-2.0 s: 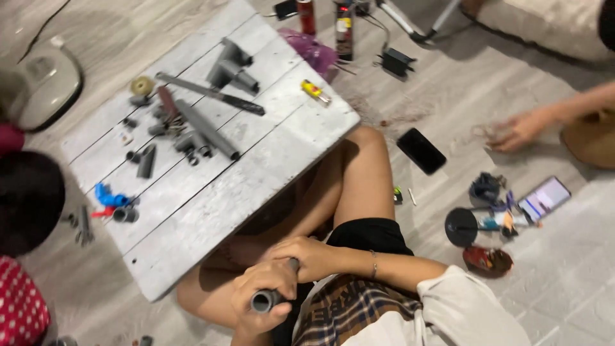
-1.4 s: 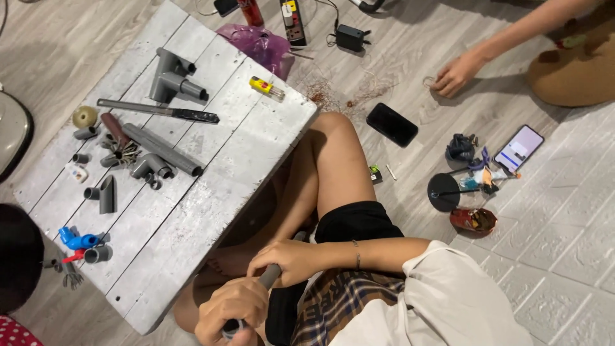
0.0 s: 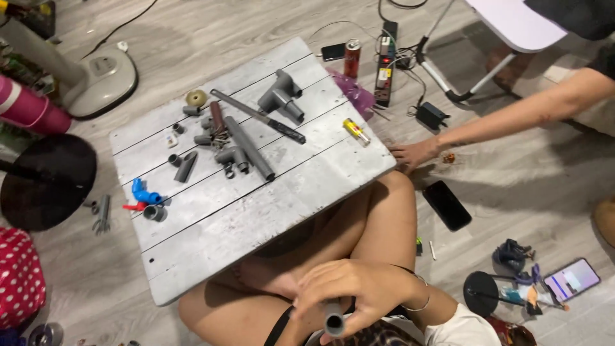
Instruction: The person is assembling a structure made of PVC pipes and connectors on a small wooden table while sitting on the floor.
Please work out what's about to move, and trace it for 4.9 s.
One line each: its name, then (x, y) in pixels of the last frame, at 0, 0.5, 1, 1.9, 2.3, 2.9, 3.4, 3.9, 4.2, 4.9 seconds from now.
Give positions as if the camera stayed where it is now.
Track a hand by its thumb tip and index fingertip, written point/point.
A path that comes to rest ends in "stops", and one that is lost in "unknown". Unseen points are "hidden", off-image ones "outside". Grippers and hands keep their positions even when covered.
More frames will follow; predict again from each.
long gray PVC pipe with coupler: (333, 318) (334, 306) (326, 315) (376, 247) (411, 261) (421, 260) (420, 252) (406, 247) (393, 241) (394, 235)
right hand: (329, 339)/(303, 313) (305, 315)/(337, 309) (298, 317)/(323, 319) (398, 237)/(390, 228) (551, 202)/(527, 234) (564, 187)/(543, 139) (568, 187)/(553, 131) (497, 179)/(479, 138) (454, 177)/(438, 177) (457, 176)/(455, 201)

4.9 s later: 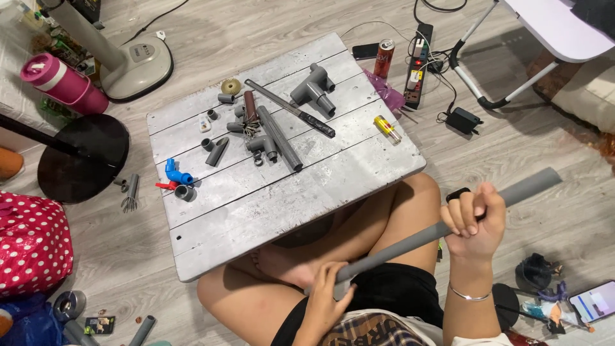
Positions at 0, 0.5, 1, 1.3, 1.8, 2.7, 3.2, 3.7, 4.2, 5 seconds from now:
long gray PVC pipe with coupler: (413, 242) (418, 246) (405, 245) (403, 238) (414, 248) (447, 288) (421, 285) (429, 251) (416, 254) (379, 264)
left hand: (354, 289)/(347, 266) (343, 281)/(341, 266) (343, 284)/(340, 269) (343, 282)/(340, 272) (362, 293)/(360, 293) (370, 343)/(352, 343) (381, 335)/(372, 336) (394, 300)/(387, 298) (362, 292)/(385, 269) (344, 294)/(361, 277)
right hand: (487, 188)/(483, 213) (507, 196)/(496, 222) (473, 188)/(474, 212) (460, 179)/(466, 205) (457, 194)/(464, 216) (562, 233)/(565, 262) (485, 244)/(497, 261) (399, 261)/(415, 271) (387, 267)/(398, 274) (338, 306)/(335, 290)

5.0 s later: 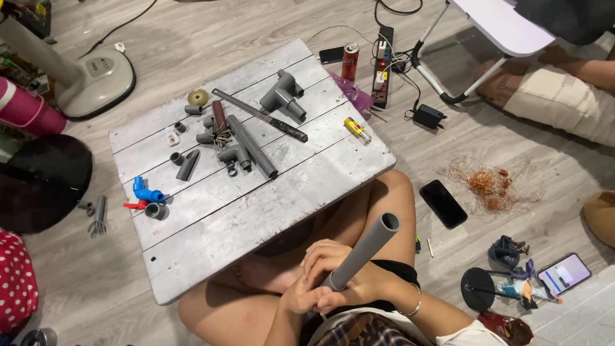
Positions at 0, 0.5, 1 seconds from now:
left hand: (327, 293)/(342, 274) (322, 291)/(338, 262) (318, 288)/(338, 265)
right hand: (319, 305)/(316, 290) (316, 292)/(313, 283) (319, 288)/(316, 283)

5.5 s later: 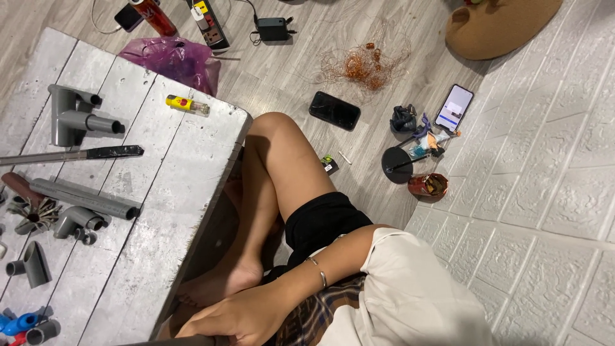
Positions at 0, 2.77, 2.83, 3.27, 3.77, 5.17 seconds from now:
long gray PVC pipe with coupler: (183, 342) (167, 338) (166, 336) (179, 321) (148, 344) (149, 329)
dark blue figurine: (404, 120) (300, 201) (301, 202) (340, 128) (382, 127) (281, 231)
right hand: outside/(180, 343) (322, 148)/(301, 149) (323, 147)/(304, 149) (348, 110)/(346, 108) (392, 113)/(395, 115) (344, 298)/(332, 299)

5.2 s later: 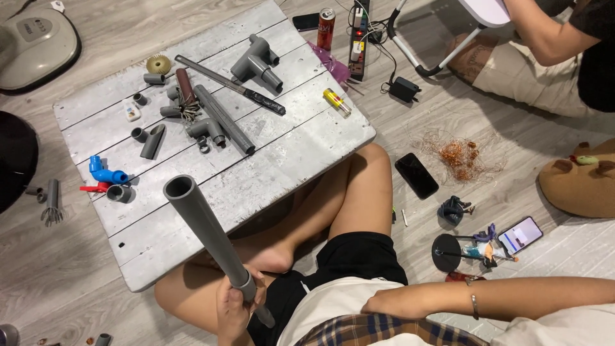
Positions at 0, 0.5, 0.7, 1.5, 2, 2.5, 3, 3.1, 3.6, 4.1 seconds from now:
long gray PVC pipe with coupler: (219, 248) (243, 242) (251, 242) (264, 236) (322, 199) (318, 186) (309, 185) (303, 176) (286, 181) (303, 185)
left hand: (234, 289)/(259, 274) (242, 281)/(262, 269) (249, 281)/(271, 273) (257, 274)/(273, 270) (300, 253)/(308, 244) (302, 236)/(320, 235) (299, 244)/(320, 212) (288, 223)/(309, 227) (275, 223)/(290, 237) (266, 231)/(277, 219)
right hand: (377, 328)/(359, 323) (372, 328)/(370, 339) (381, 331)/(388, 344) (321, 274)/(326, 273) (313, 228)/(304, 215) (313, 242)/(292, 222) (313, 235)/(290, 197) (309, 204)/(286, 185) (284, 195)/(279, 216) (297, 205)/(292, 213)

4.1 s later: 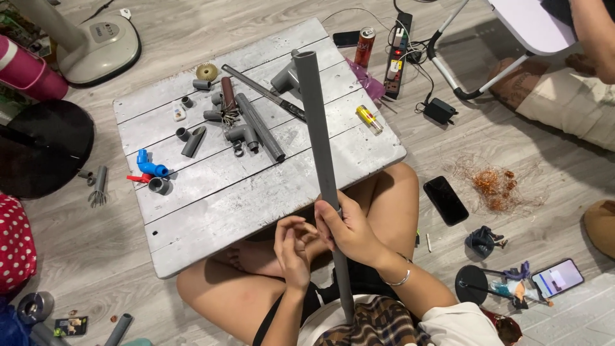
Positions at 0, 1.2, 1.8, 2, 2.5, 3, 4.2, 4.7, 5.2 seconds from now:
long gray PVC pipe with coupler: (329, 187) (447, 161) (476, 162) (415, 234) (417, 197) (377, 180) (417, 192) (427, 182) (430, 187)
left hand: (290, 230)/(301, 219) (348, 266)/(346, 258) (347, 282)/(347, 274) (308, 304)/(310, 293) (323, 293)/(328, 286) (311, 260)/(335, 235) (337, 278)/(338, 251) (337, 278)/(338, 253) (333, 280)/(339, 267)
right hand: (321, 206)/(316, 213) (434, 168)/(414, 180) (463, 161)/(447, 178) (549, 158)/(528, 173) (433, 171)/(422, 158) (322, 236)/(321, 228) (380, 209)/(392, 228) (394, 205)/(401, 218) (441, 216)/(404, 229)

